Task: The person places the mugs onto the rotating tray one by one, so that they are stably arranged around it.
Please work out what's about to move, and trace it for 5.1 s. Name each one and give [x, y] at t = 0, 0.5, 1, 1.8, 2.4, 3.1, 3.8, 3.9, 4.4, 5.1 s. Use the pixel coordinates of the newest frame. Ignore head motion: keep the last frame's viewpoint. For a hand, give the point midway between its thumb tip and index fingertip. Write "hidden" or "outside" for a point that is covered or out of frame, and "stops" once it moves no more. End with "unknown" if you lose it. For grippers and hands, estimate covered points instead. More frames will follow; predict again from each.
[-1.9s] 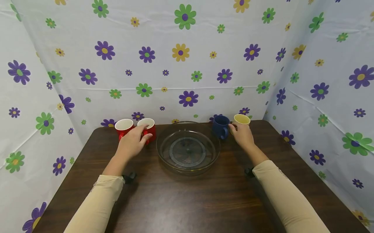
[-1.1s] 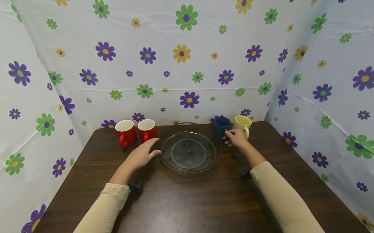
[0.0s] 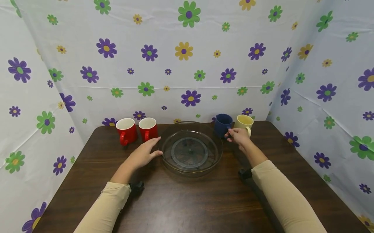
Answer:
dark blue mug: [223, 125] [226, 122] [226, 117] [215, 116] [205, 118] [191, 128] [186, 131] stops
right hand: [229, 133] [232, 128] [233, 125] [227, 122] [218, 123] [205, 129] [199, 130] stops

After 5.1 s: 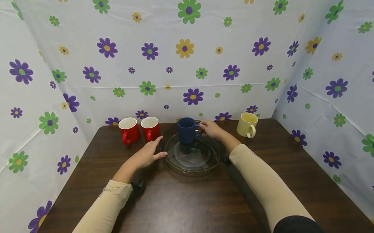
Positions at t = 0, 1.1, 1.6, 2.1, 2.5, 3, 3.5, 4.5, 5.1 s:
pale yellow mug: [247, 125] [247, 125] [247, 126] [247, 126] [246, 126] [242, 121] [235, 118] [217, 125] [209, 132]
right hand: [199, 128] [253, 119] [253, 133] [253, 132] [252, 132] [248, 128] [242, 124] [226, 132] [218, 138]

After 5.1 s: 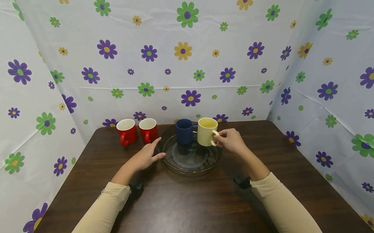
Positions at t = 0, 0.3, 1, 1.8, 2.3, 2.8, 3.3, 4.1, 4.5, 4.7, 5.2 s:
pale yellow mug: [207, 132] [204, 136] [201, 140] stops
right hand: [215, 138] [212, 143] [206, 150] [203, 149] [205, 147] [217, 140] stops

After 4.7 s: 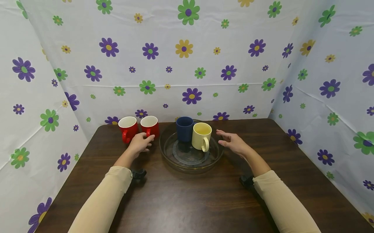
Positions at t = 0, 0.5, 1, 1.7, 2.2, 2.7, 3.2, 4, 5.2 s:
red mug with white inside: [150, 127] [150, 128] [151, 128] [146, 123] [151, 123] [161, 127] [169, 131] [179, 137] [190, 144]
left hand: [151, 137] [149, 136] [146, 136] [140, 132] [143, 132] [150, 136] [157, 140] [166, 144] [178, 150]

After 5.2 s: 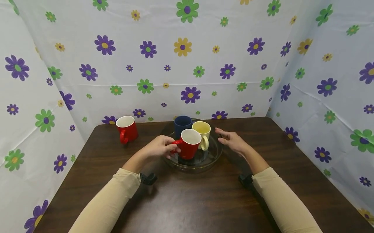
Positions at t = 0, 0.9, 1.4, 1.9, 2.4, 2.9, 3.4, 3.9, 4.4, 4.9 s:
red mug with white inside: [190, 144] [185, 139] [186, 140] [190, 143] [193, 144] [194, 145] [194, 148] [193, 148] [203, 142] [203, 142]
left hand: [177, 150] [174, 148] [175, 148] [176, 148] [178, 151] [179, 152] [180, 152] [181, 151] [161, 135] [120, 134]

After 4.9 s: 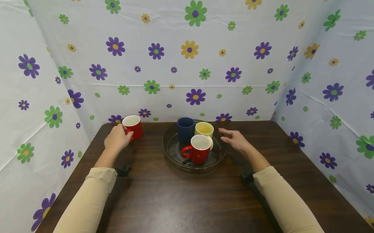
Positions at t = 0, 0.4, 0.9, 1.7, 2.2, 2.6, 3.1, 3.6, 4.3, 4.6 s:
red mug with white inside: [133, 127] [133, 127] [133, 128] [133, 128] [133, 129] [135, 130] [137, 127] [145, 126] [160, 129] [170, 133]
left hand: [127, 133] [127, 136] [128, 135] [129, 137] [128, 135] [128, 135] [129, 134] [134, 134] [146, 138] [155, 141]
right hand: [221, 135] [226, 133] [224, 144] [225, 142] [224, 144] [224, 143] [224, 143] stops

